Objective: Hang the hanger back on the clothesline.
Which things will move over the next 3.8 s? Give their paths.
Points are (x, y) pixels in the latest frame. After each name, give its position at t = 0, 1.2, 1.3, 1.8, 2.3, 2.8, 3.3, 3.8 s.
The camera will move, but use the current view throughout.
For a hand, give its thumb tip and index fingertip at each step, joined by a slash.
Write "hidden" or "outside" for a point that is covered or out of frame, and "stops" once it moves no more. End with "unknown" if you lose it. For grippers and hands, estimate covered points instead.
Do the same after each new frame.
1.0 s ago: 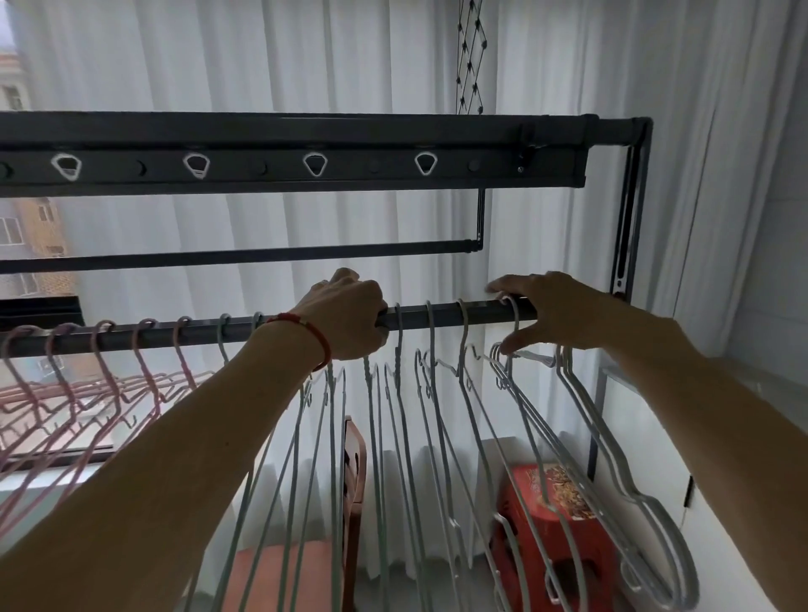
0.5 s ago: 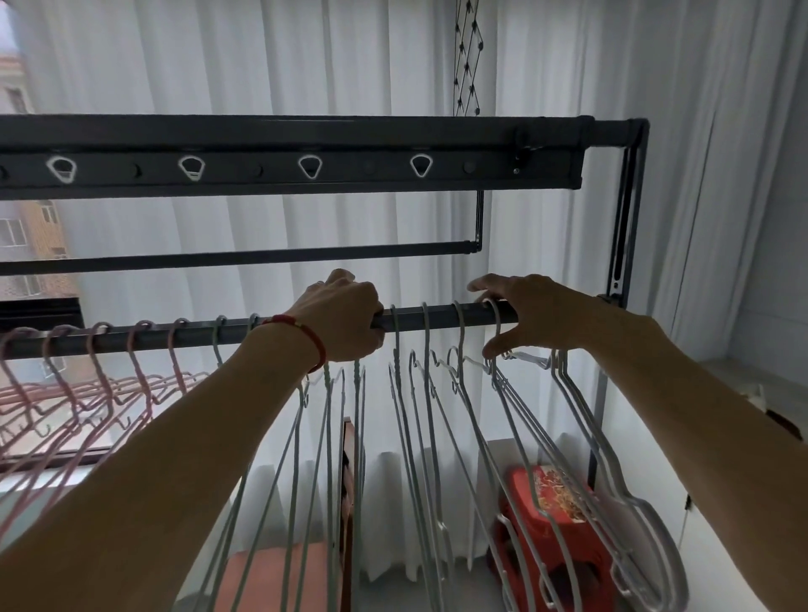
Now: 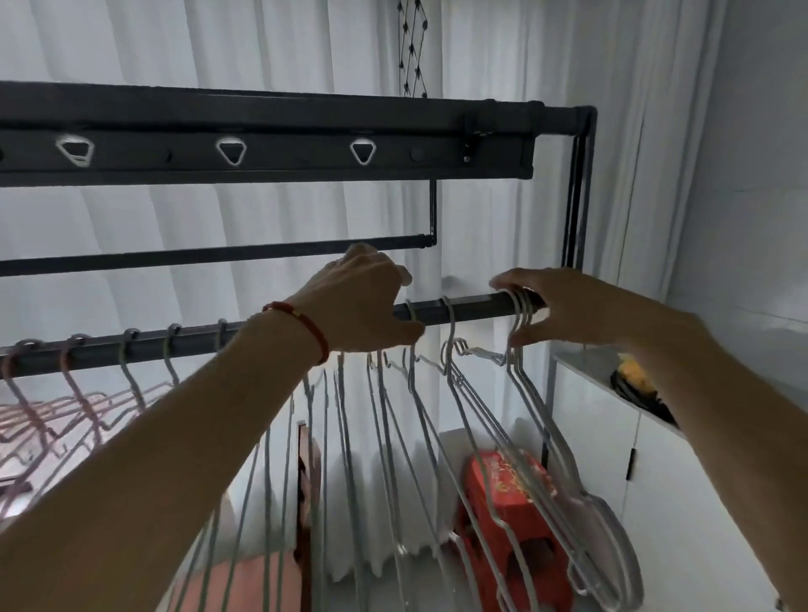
gray clothes hanger: (480, 480) (480, 451) (480, 450) (490, 448) stops
gray clothes hanger: (549, 473) (549, 473) (549, 473) (549, 473) (549, 473) (535, 438) (514, 442) (515, 445)
gray clothes hanger: (432, 477) (487, 449) (487, 449) (487, 449) (487, 448) (468, 452) (444, 458) (450, 460)
left hand: (422, 324)/(406, 272) (429, 316)/(420, 311) (429, 316)/(421, 311) (459, 327)/(441, 276) (460, 322)/(443, 303) (437, 341)/(416, 305) (428, 342)/(410, 308) (434, 349)/(405, 282)
right hand: (506, 344)/(491, 285) (458, 343)/(453, 303) (457, 342)/(452, 302) (499, 341)/(477, 273) (518, 336)/(507, 296) (497, 333)/(491, 297) (478, 336)/(476, 302) (480, 336)/(476, 303)

